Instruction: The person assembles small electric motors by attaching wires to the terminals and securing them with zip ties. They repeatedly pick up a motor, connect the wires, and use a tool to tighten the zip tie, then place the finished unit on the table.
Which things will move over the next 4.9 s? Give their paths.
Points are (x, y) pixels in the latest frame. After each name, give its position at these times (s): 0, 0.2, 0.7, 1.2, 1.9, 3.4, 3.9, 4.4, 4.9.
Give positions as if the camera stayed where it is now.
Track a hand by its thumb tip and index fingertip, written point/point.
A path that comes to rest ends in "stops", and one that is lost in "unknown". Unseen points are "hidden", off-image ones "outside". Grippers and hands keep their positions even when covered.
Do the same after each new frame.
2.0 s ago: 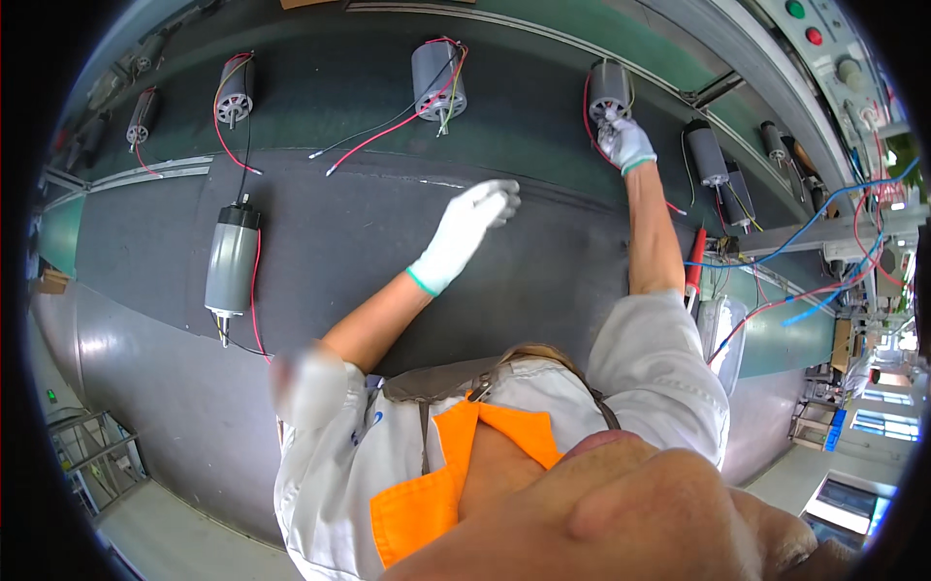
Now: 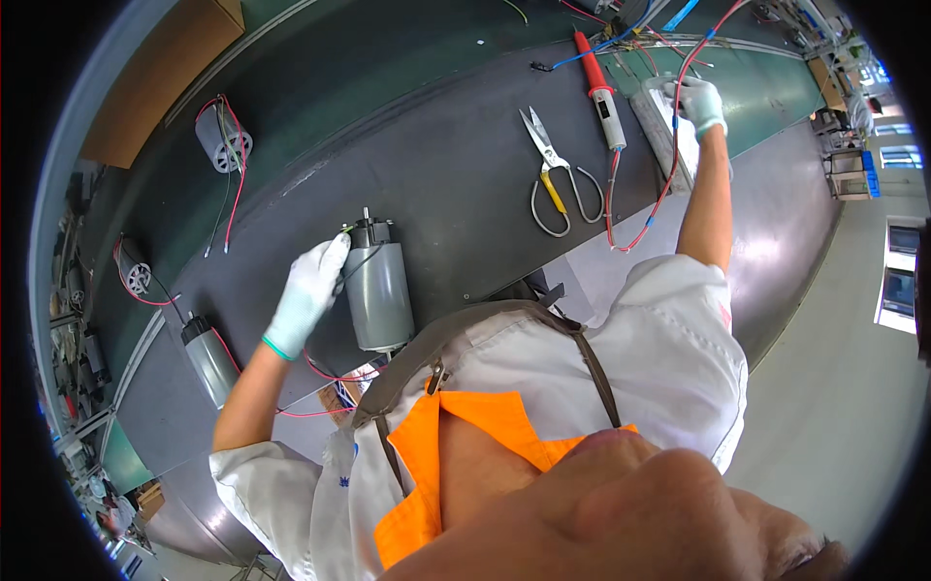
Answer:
gray cylindrical motor with wires: (378, 290) (373, 298) (364, 315) (374, 304) (395, 306) (404, 297) (400, 296) (400, 296) (391, 295)
scissors with yellow handle: (553, 164) (553, 164) (553, 164) (553, 164) (553, 164) (547, 162) (536, 205) (475, 213) (514, 182)
white zip tie: hidden hidden hidden (357, 223) (384, 221) (412, 159) (373, 184) (346, 227) hidden
left hand: (344, 237)/(347, 265) (351, 266)/(339, 293) (323, 251)/(340, 290) (346, 240)/(352, 235) (382, 227)/(384, 212) (396, 234)/(401, 216) (351, 161)/(384, 169) (299, 199)/(327, 196) (382, 293)/(358, 264)
right hand: (664, 82)/(662, 81) (694, 95)/(687, 82) (382, 289)/(347, 292) (366, 220)/(348, 196) (392, 212)/(380, 202) (552, 195)/(559, 155) (530, 241)/(525, 192) (481, 245)/(480, 194) (410, 236)/(424, 259)

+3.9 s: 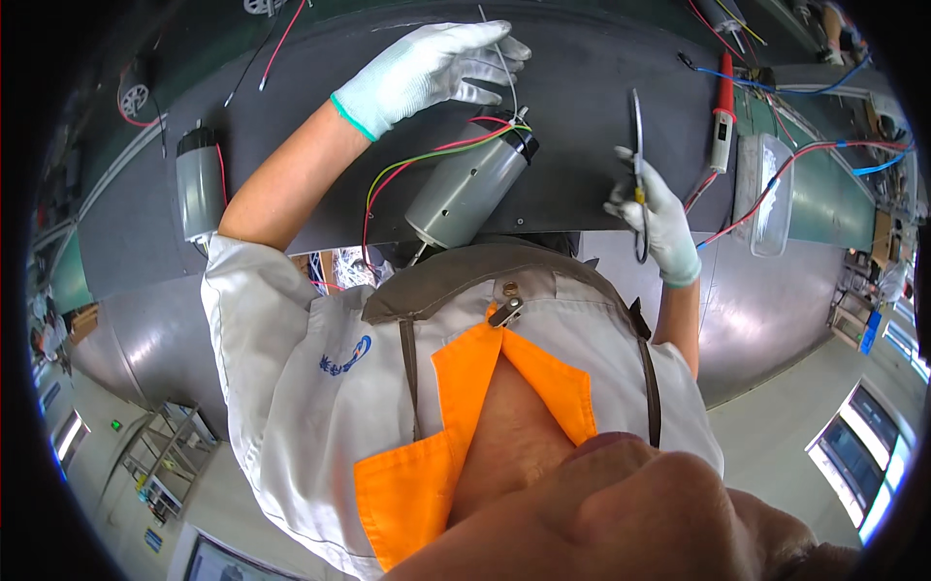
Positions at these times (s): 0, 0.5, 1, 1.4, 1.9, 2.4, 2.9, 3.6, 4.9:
gray cylindrical motor with wires: (470, 189) (470, 189) (467, 180) outside outside stops
scissors with yellow handle: (639, 174) (587, 147) (636, 146) stops
red and white test probe: (723, 116) (723, 116) (723, 116) (723, 116) (723, 116) (723, 116) (723, 116) outside (728, 131)
blue test lead with black clip: (710, 73) (710, 73) (710, 73) (710, 73) (585, 118) (576, 82) (534, 65) (493, 60) hidden
white zip tie: (502, 61) (454, 86) hidden hidden hidden hidden hidden hidden hidden
left hand: (497, 26)/(519, 54) (423, 29)/(449, 44) (445, 174)/(435, 131) outside (460, 38)/(493, 47) (462, 23)/(491, 20) (438, 28)/(472, 29) (407, 25)/(440, 16) (288, 86)/(264, 70)
right hand: (615, 202)/(625, 156) (571, 179)/(592, 133) (509, 132)/(500, 162) (647, 43)/(636, 31) (554, 113)/(541, 112) (529, 64)/(514, 19) (493, 69)/(492, 18) (586, 33)/(579, 0) (617, 41)/(625, 32)

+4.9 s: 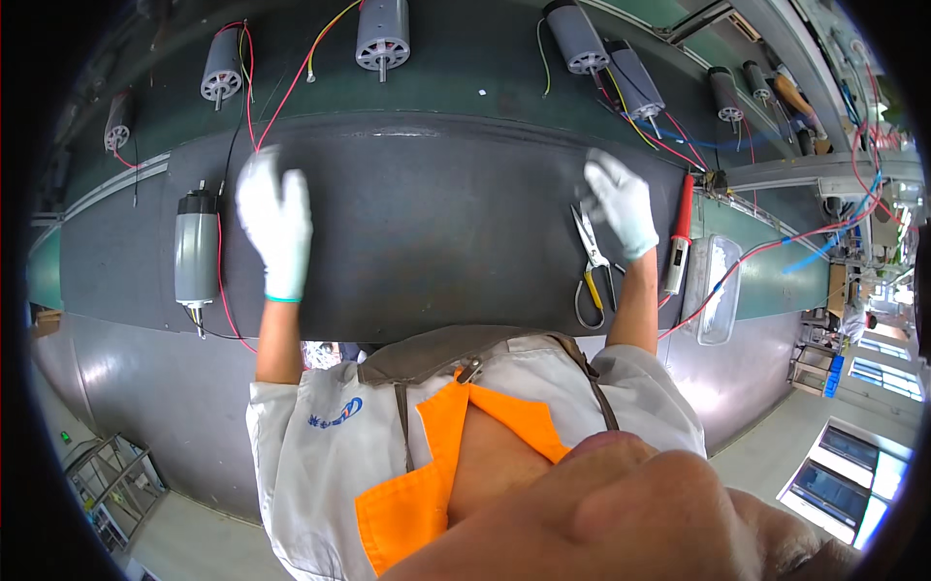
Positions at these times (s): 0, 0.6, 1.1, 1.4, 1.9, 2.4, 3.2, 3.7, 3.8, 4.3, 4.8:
gray cylindrical motor with wires: (575, 36) (509, 20) (421, 267) (411, 288) (396, 280) (410, 289) (433, 309) (425, 326) (420, 325) (430, 311) (434, 312)
white zip tie: hidden hidden hidden hidden hidden hidden (541, 298) (419, 260) (411, 263) (442, 213) (456, 215)
left hand: (293, 174)/(273, 151) (440, 166)/(438, 137) (421, 193)/(409, 149) (390, 228)/(374, 195) (378, 208)/(351, 257) (392, 213)/(370, 245) (425, 235)/(382, 275) (416, 230)/(385, 281) (409, 223)/(391, 273) (421, 228)/(417, 220) (441, 227)/(441, 221)
right hand: (589, 162)/(596, 150) (511, 56)/(543, 27) (475, 276)/(470, 232) (463, 184)/(454, 154) (342, 415)/(328, 392) (725, 254)/(727, 253) (574, 253)/(558, 240) (453, 272)/(447, 251) (443, 288)/(433, 270) (459, 222)/(446, 197) (468, 222)/(455, 178)

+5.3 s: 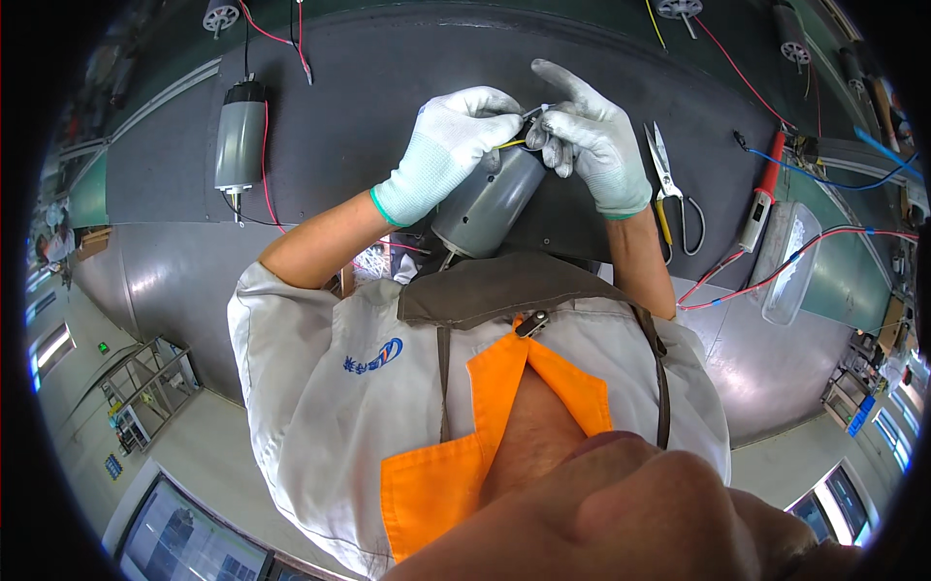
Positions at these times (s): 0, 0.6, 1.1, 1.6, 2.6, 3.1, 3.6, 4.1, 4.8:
gray cylindrical motor with wires: (490, 200) (502, 208) (505, 199) (506, 202) (505, 210) (496, 202) (496, 202) (496, 202) outside
scissors with yellow handle: (668, 189) (668, 189) (668, 189) (668, 189) (668, 189) (671, 223) (629, 195) (620, 178) (663, 176)
white zip tie: (534, 112) (541, 124) (547, 125) (551, 116) (583, 122) (556, 87) (592, 95) (498, 99) hidden
left hand: (517, 119)/(518, 115) (527, 129)/(534, 110) (500, 133)/(510, 121) (503, 132)/(509, 117) (521, 162)/(523, 137) (559, 87)/(562, 106) (608, 83)/(600, 94) (519, 52)/(526, 59) outside
right hand: (550, 116)/(538, 74) (556, 123)/(553, 104) (613, 127)/(610, 107) (576, 96)/(576, 102) (630, 93)/(617, 90) (662, 277)/(684, 227) (616, 233)/(626, 183) (601, 204)/(624, 166) (537, 36)/(535, 22)

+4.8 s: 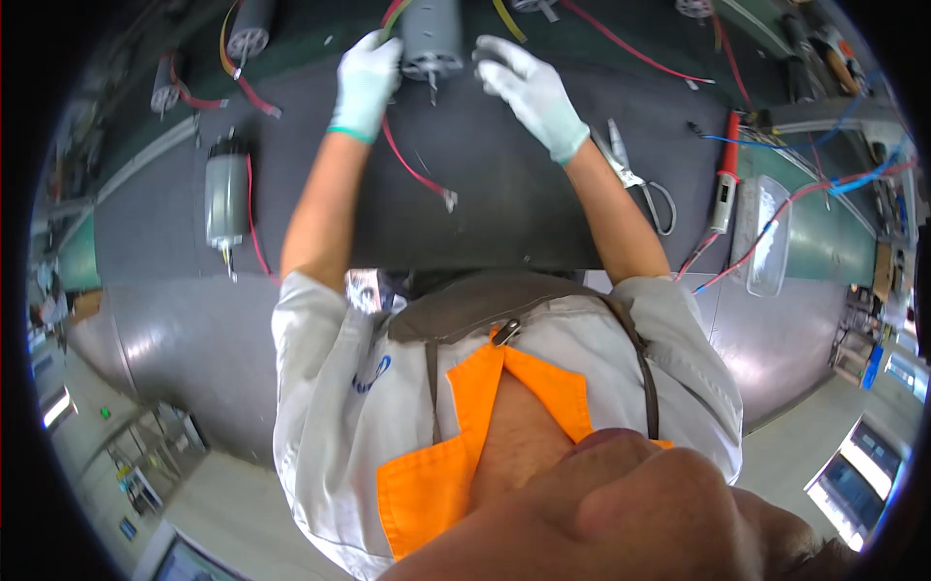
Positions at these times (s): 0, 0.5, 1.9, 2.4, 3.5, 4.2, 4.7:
gray cylindrical motor with wires: (431, 36) outside stops
red and white test probe: (726, 174) (726, 174) (726, 174) (726, 174) (645, 104) (729, 172) (729, 172)
blue test lead with black clip: (719, 138) (660, 110) (565, 136) (488, 109) (471, 115) (728, 126) (728, 126)
left hand: (393, 46)/(390, 36) (442, 125)/(470, 129) (468, 83)/(487, 85) (411, 79)/(444, 75) (390, 93)/(417, 89) (269, 124)/(246, 114) (394, 102)/(383, 72)
right hand: (488, 70)/(484, 57) (683, 126)/(673, 120) (523, 123)/(505, 75) (656, 144)/(682, 121) (663, 147)/(671, 119) (517, 86)/(525, 72) outside

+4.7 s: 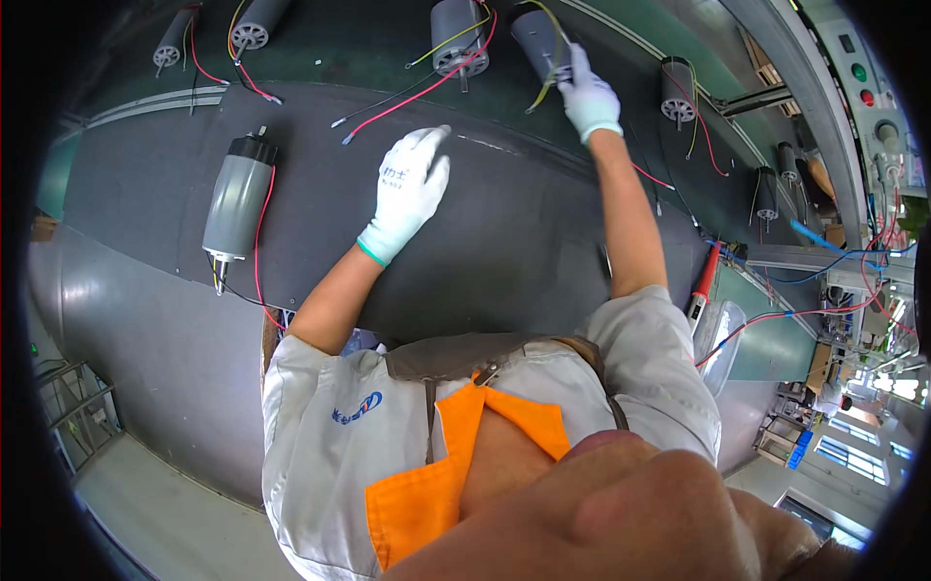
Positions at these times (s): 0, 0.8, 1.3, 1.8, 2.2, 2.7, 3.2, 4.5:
gray cylindrical motor with wires: (541, 44) (496, 237) (477, 275) (479, 280) (474, 280) (484, 294) (501, 301) (512, 316)
scissors with yellow handle: (607, 261) (607, 261) (607, 261) (607, 261) (620, 291) (665, 314) stops
left hand: (446, 163)/(449, 129) (457, 192)/(448, 184) (397, 237)/(404, 235) (426, 196)/(398, 235) (444, 193)/(427, 213) (460, 217)/(441, 217) (481, 223)/(446, 232) (485, 222)/(480, 220)
right hand: (562, 85)/(569, 47) (508, 283)/(524, 231) (489, 207)/(481, 167) (364, 402)/(337, 390) (610, 303)/(620, 287) (720, 319)/(721, 318) (737, 330)/(741, 325) (521, 238)/(515, 213)

